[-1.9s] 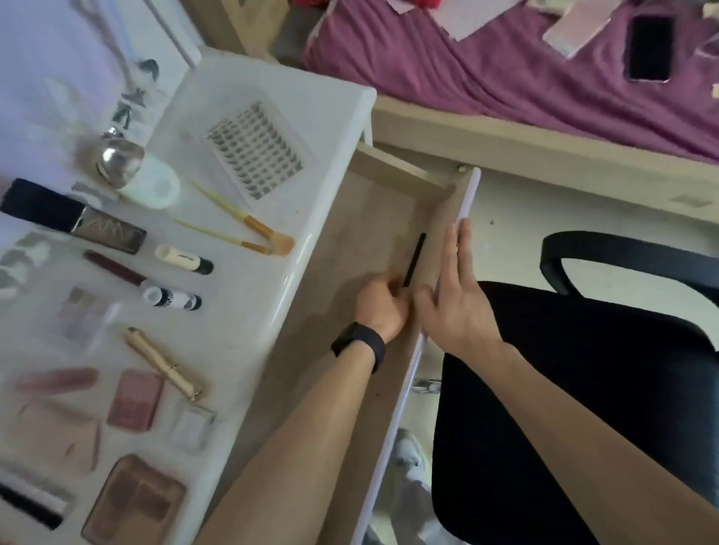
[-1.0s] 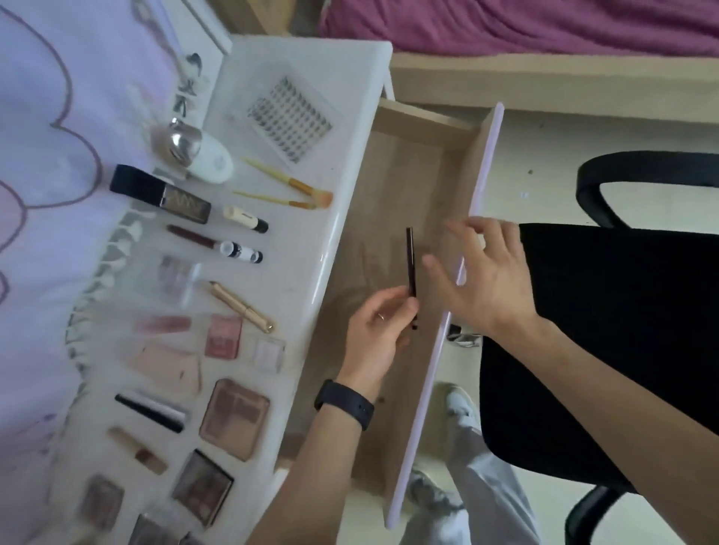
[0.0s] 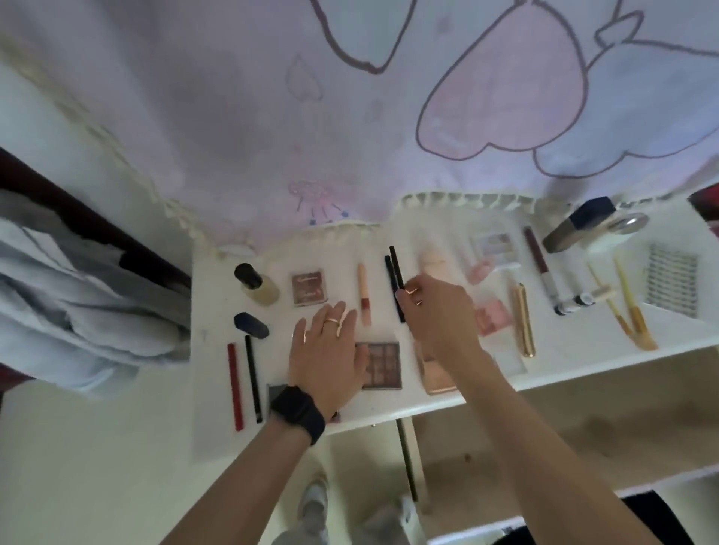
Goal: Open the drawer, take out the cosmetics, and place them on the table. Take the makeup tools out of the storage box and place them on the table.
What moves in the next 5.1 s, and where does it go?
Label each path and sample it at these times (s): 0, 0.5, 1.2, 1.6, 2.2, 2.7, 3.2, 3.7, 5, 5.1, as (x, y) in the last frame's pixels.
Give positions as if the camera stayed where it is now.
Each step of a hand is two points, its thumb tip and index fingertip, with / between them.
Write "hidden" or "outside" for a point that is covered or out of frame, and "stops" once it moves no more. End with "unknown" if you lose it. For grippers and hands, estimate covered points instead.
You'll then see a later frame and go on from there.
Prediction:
slim black eyeliner pen: (399, 283) (375, 289) (366, 298) (366, 298) hidden hidden hidden hidden hidden hidden
left hand: (362, 340)/(352, 307) (353, 340)/(347, 313) (176, 416)/(186, 358) outside unknown
right hand: (404, 288)/(407, 291) (379, 292)/(386, 297) (266, 419)/(260, 388) outside unknown

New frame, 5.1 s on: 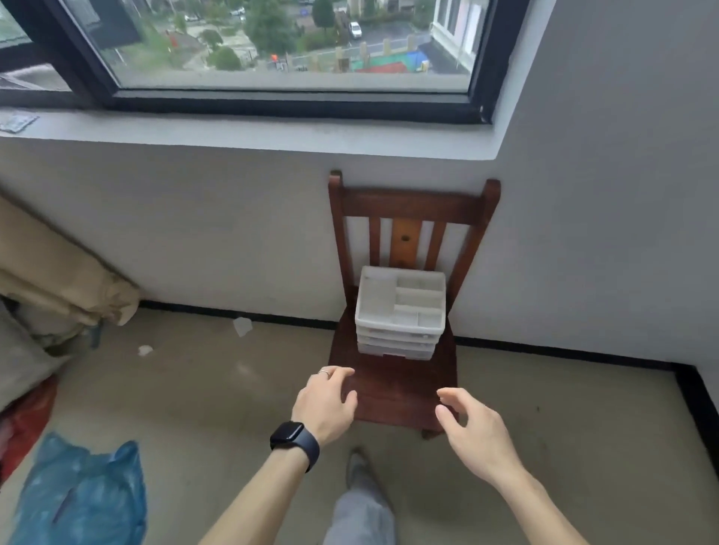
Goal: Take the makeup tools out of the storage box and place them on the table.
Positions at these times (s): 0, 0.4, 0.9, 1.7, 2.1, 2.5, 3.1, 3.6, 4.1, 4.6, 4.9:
clear plastic organizer drawer: (397, 337) (397, 337) (400, 338) (397, 342) (397, 353) (395, 361) (395, 365) (396, 370) (397, 370) (396, 391) (395, 386)
left hand: (353, 390)/(353, 369) (362, 328)/(367, 304) (365, 333)/(369, 311) (370, 327)/(371, 311) (364, 330)/(369, 310) (360, 335)/(369, 309) (357, 339)/(368, 308) (360, 340)/(369, 308) (359, 341)/(369, 307) (361, 390)/(372, 368) (363, 398)/(372, 378)
right hand: (439, 409)/(432, 397) (406, 344)/(403, 342) (412, 334)/(398, 332) (419, 342)/(398, 339) (406, 357)/(397, 368) (394, 383)/(390, 384) (396, 386)/(392, 388) (399, 392)/(395, 396) (398, 396)/(395, 397) (397, 420)/(393, 423) (397, 412)/(396, 414)

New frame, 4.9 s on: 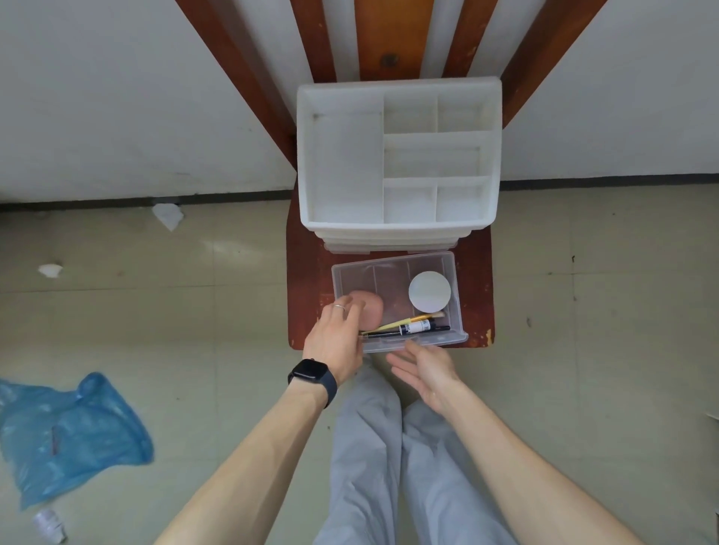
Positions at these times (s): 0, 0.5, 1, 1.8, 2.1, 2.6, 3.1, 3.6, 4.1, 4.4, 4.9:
pink rounded compact: (364, 310) (368, 305) (367, 306) (328, 332) (214, 541) hidden hidden hidden hidden hidden hidden
round powder jar with iridescent lid: (429, 291) (428, 286) (416, 287) (403, 349) hidden hidden hidden hidden hidden hidden hidden
left hand: (349, 337)/(359, 300) (355, 317)/(379, 296) (350, 325)/(370, 304) (358, 344)/(324, 295) (294, 471)/(214, 416) unknown
right hand: (405, 344)/(404, 348) (420, 314)/(430, 287) (416, 309)/(426, 265) (402, 335)/(432, 312) (349, 461)/(372, 341) unknown

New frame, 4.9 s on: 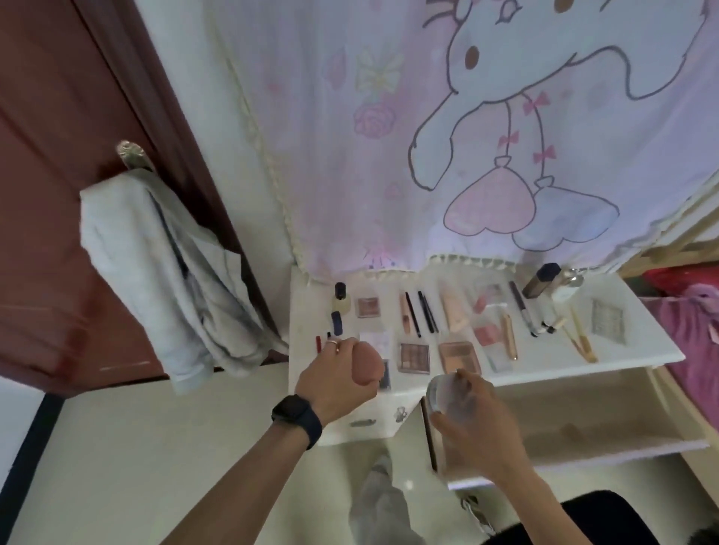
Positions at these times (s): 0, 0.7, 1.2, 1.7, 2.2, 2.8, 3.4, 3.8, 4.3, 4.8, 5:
pink rounded compact: (365, 363) (389, 268) (393, 272) (389, 270) (382, 254) hidden hidden hidden hidden hidden hidden
round powder jar with iridescent lid: (451, 397) (426, 264) (422, 264) (428, 270) (423, 250) hidden hidden hidden hidden hidden hidden
left hand: (379, 379)/(358, 340) (395, 277)/(379, 270) (399, 283)/(382, 270) (396, 282)/(380, 266) (364, 296)/(359, 282) outside unknown
right hand: (432, 414)/(456, 372) (413, 273)/(428, 265) (413, 278)/(424, 263) (419, 284)/(431, 266) (413, 288)/(404, 272) outside unknown

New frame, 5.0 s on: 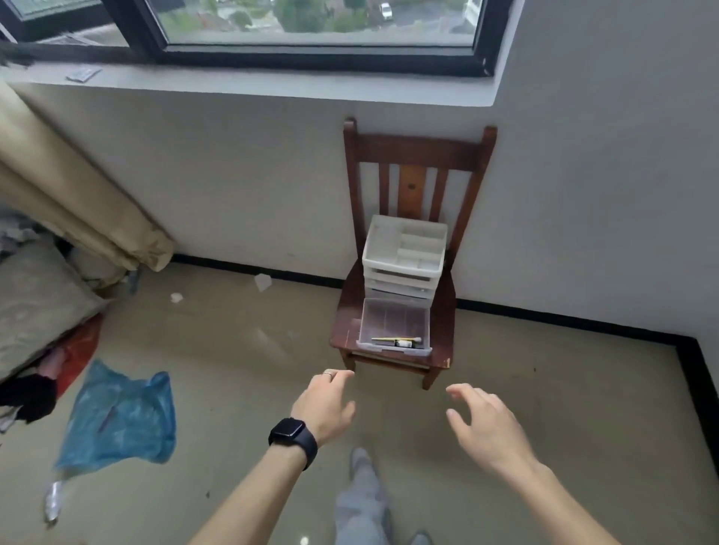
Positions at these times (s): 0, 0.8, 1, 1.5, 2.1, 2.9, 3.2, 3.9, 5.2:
clear plastic organizer drawer: (395, 326) (395, 326) (395, 326) (395, 326) (395, 326) (395, 326) (395, 326) (395, 327) (394, 309)
yellow makeup brush: (397, 338) (397, 338) (397, 338) (398, 329) (400, 335) (396, 322) (397, 318) (371, 318) (378, 238)
long black eyebrow pencil: (389, 344) (389, 344) (389, 344) (389, 344) (400, 337) (399, 322) (400, 318) (374, 319) (382, 237)
small white tube with black cap: (404, 344) (404, 344) (404, 344) (404, 339) (415, 332) (405, 331) (400, 328) (373, 331) (375, 247)
left hand: (352, 398)/(354, 367) (375, 327)/(380, 324) (379, 332)/(384, 328) (380, 331)/(384, 327) (383, 327)/(387, 328) (396, 326)/(396, 329) (395, 322)/(397, 323) (366, 330)/(367, 331) (370, 245)/(369, 242)
right hand: (451, 408)/(446, 390) (405, 332)/(407, 329) (407, 345)/(410, 334) (420, 348)/(414, 338) (414, 331)/(415, 329) (410, 323)/(412, 321) (404, 320)/(406, 319) (397, 335)/(397, 346) (401, 329)/(394, 326)

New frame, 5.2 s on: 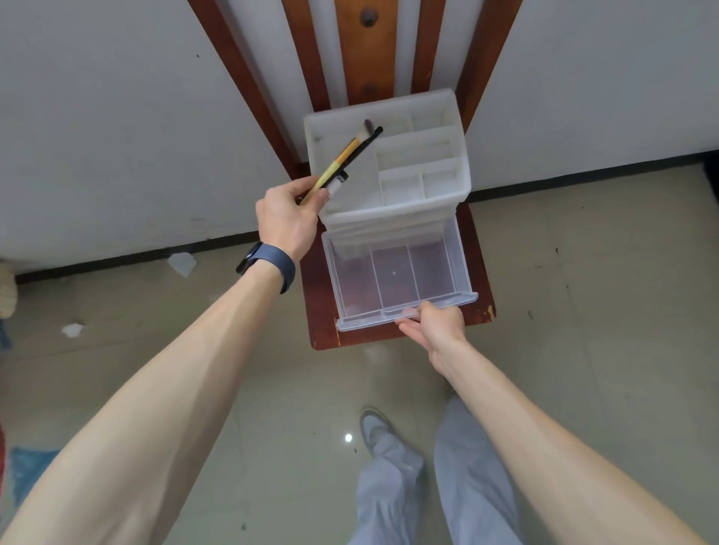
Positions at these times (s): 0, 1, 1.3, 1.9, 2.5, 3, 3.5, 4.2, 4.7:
clear plastic organizer drawer: (399, 274) (396, 260) (398, 232) (399, 220) (399, 220) hidden hidden hidden hidden
yellow makeup brush: (336, 165) (350, 173) (348, 174) (347, 160) outside hidden hidden hidden hidden
long black eyebrow pencil: (345, 163) (354, 174) (355, 174) (357, 153) outside hidden hidden hidden hidden
small white tube with black cap: (335, 184) (340, 190) (342, 189) (357, 187) outside hidden hidden hidden hidden
left hand: (325, 186)/(319, 177) (327, 190)/(323, 180) (327, 190)/(324, 180) (342, 199)/(340, 189) outside unknown
right hand: (426, 310)/(417, 311) (413, 288)/(415, 293) (404, 249)/(413, 234) (412, 204)/(405, 210) outside unknown

